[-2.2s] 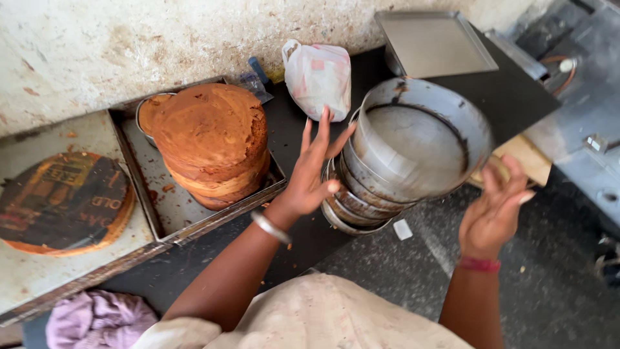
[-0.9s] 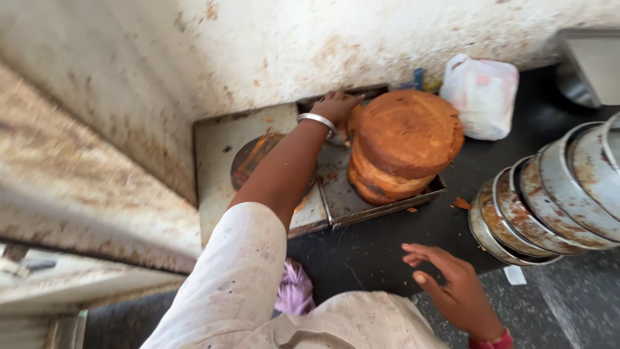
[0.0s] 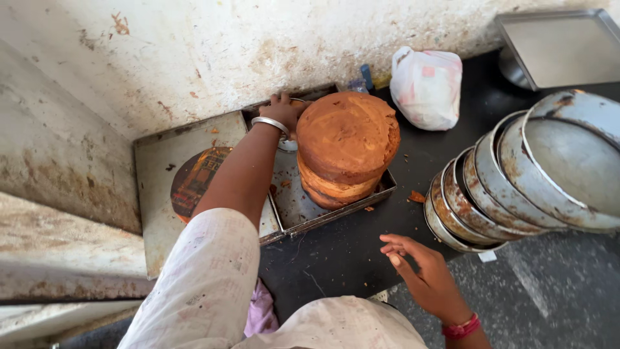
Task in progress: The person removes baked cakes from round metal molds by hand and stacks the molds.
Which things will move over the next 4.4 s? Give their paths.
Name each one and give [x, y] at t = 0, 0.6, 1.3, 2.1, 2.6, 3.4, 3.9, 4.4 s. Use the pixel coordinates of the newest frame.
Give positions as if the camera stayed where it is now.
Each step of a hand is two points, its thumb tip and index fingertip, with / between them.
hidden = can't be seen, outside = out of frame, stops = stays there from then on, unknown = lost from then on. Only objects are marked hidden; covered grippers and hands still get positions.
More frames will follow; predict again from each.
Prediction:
small round metal mold: [291, 128] [264, 183] [332, 239] [306, 225] [400, 228] [454, 293] [610, 130] [610, 130]
small round cake: [299, 109] hidden hidden [275, 231] [269, 202] [349, 99] [346, 105] [346, 105]
left hand: [302, 146]/[310, 99] [229, 213]/[250, 171] [286, 253]/[329, 212] [253, 245]/[311, 209] [230, 230]/[274, 193] [367, 140]/[347, 94] [368, 210]/[345, 192] [444, 230]/[429, 209]
right hand: [391, 255]/[382, 237] [386, 241]/[360, 219] [344, 285]/[315, 210] [305, 261]/[289, 188] [419, 245]/[407, 185] [518, 315]/[471, 234] outside outside

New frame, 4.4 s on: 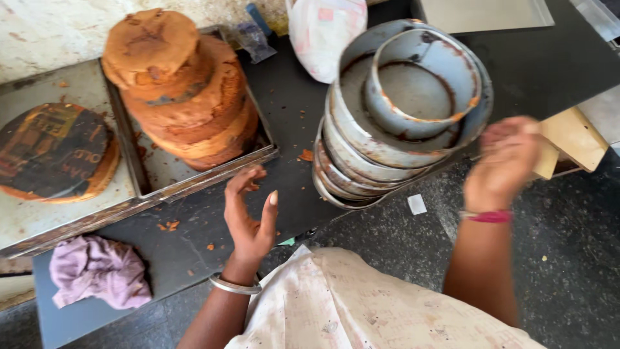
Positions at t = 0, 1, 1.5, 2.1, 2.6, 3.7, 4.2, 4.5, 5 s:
rectangular metal tray: [486, 14] [486, 14] [486, 14] [486, 14] outside [484, 110] [458, 99] stops
left hand: [269, 199]/[250, 180] [286, 169]/[284, 159] [300, 213]/[289, 224] [445, 204]/[439, 216] [466, 33]/[459, 47] [483, 156]/[478, 158] [465, 133]/[472, 150] [476, 43]/[473, 53] [452, 58]/[424, 63]
right hand: [533, 132]/[514, 134] [411, 193]/[426, 174] [424, 224]/[429, 211] [537, 229]/[522, 226] [553, 200]/[541, 198] [570, 88]/[560, 92] [545, 102]/[537, 108] [509, 31]/[493, 34] [443, 28]/[431, 36]

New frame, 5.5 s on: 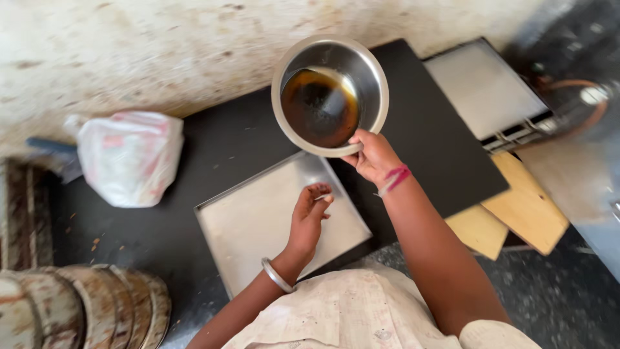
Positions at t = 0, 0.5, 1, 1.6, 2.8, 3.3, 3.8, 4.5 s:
steel pot: [329, 96] [536, 256] outside outside outside outside stops
left hand: [326, 198]/[322, 182] [463, 262]/[477, 258] [553, 295]/[550, 298] outside outside outside outside [367, 233]/[348, 250]
right hand: [354, 138]/[348, 134] [529, 296]/[524, 294] outside outside outside outside outside [554, 148]/[541, 142]

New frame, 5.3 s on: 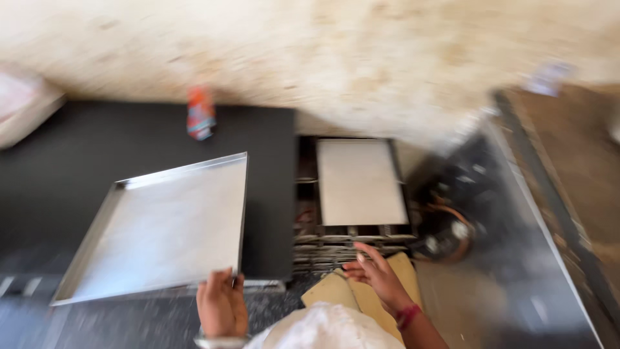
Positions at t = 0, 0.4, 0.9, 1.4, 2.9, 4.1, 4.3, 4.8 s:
rectangular metal tray: [165, 231] [453, 216] outside outside outside hidden hidden hidden
small clear plastic wrapper: [547, 78] [547, 78] [547, 78] [547, 78] [491, 288] outside outside outside
left hand: [224, 269]/[223, 266] [350, 295]/[360, 271] [516, 173]/[521, 188] outside unknown
right hand: [363, 258]/[357, 248] outside/[530, 303] outside outside [490, 293]/[491, 283] outside outside outside

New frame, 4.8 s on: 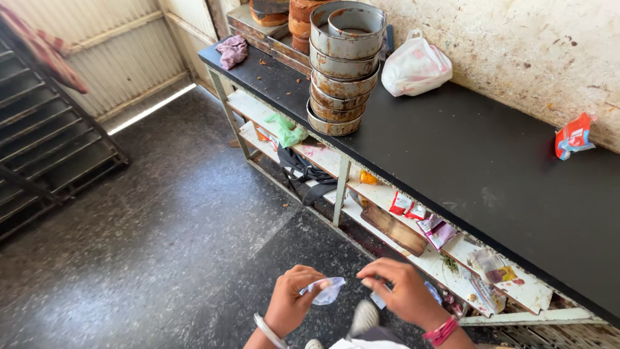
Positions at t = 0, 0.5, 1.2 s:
small clear plastic wrapper: [325, 290] [270, 199] [260, 138]
left hand: [327, 287]/[330, 283] [267, 209]/[268, 205] [249, 152]/[248, 152]
right hand: [364, 282]/[359, 274] [400, 122]/[401, 122] [385, 31]/[384, 31]

